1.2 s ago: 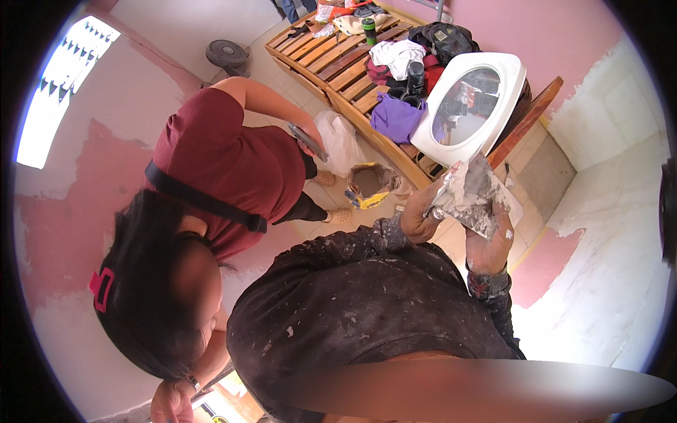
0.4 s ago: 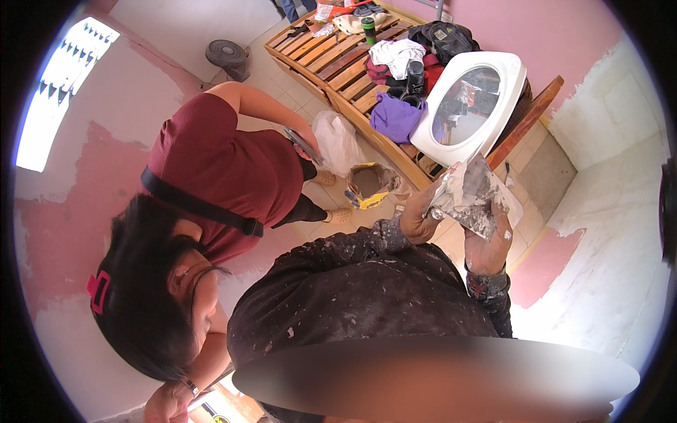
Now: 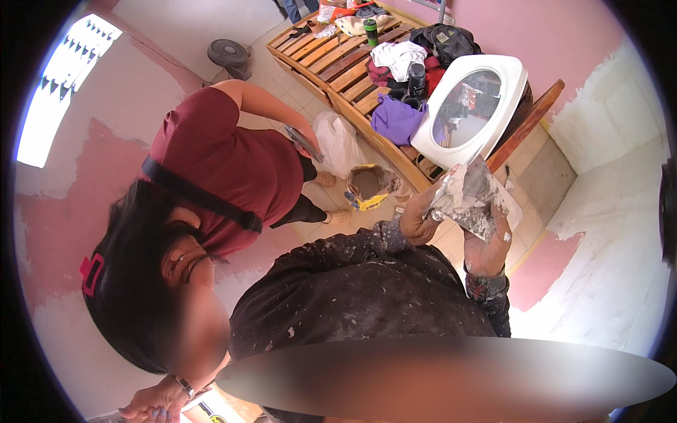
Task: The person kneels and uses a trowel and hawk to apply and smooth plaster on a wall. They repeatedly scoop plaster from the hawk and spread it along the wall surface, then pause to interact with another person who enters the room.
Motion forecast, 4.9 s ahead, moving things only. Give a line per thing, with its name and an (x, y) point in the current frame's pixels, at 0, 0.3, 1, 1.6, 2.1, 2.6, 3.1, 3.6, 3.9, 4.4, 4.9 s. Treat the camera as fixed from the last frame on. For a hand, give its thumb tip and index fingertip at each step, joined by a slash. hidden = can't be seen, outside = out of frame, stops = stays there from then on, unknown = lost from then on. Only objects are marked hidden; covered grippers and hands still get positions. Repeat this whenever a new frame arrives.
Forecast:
left hand: (444, 213)/(448, 178) (442, 209)/(447, 180) (441, 210)/(444, 179) (445, 213)/(449, 179) (453, 212)/(456, 173) (453, 217)/(455, 176) (449, 221)/(453, 179) (446, 225)/(454, 182) (444, 227)/(455, 184) (449, 221)/(456, 185) (446, 213)/(458, 182)

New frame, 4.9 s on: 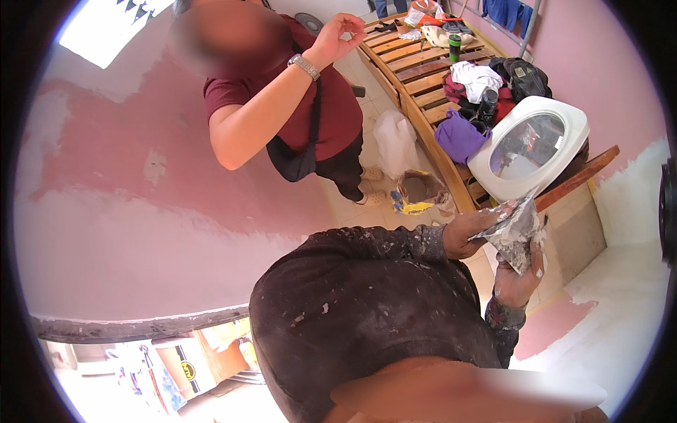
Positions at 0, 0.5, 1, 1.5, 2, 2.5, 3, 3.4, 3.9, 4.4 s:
plaster-covered putty knife: (501, 221) (499, 230) (497, 228) (496, 228) (495, 229) (496, 231) (494, 231) (494, 233) (489, 236) (483, 246)
plaster-covered metal trowel: (518, 239) (517, 246) (515, 245) (514, 246) (512, 247) (514, 247) (513, 248) (513, 249) (509, 254) (505, 261)
left hand: (491, 236)/(510, 210) (492, 246)/(507, 218) (488, 245)/(504, 216) (490, 249)/(502, 214) (491, 245)/(503, 216) (492, 256)/(504, 215) (490, 242)/(502, 217) (488, 247)/(500, 216) (479, 249)/(494, 219) (473, 260)/(489, 231)
right hand: (538, 247)/(531, 229) (536, 249)/(530, 232) (534, 247)/(529, 227) (531, 250)/(525, 230) (534, 253)/(526, 231) (533, 250)/(527, 231) (532, 250)/(527, 230) (530, 253)/(524, 233) (528, 256)/(522, 237) (522, 261)/(515, 241)

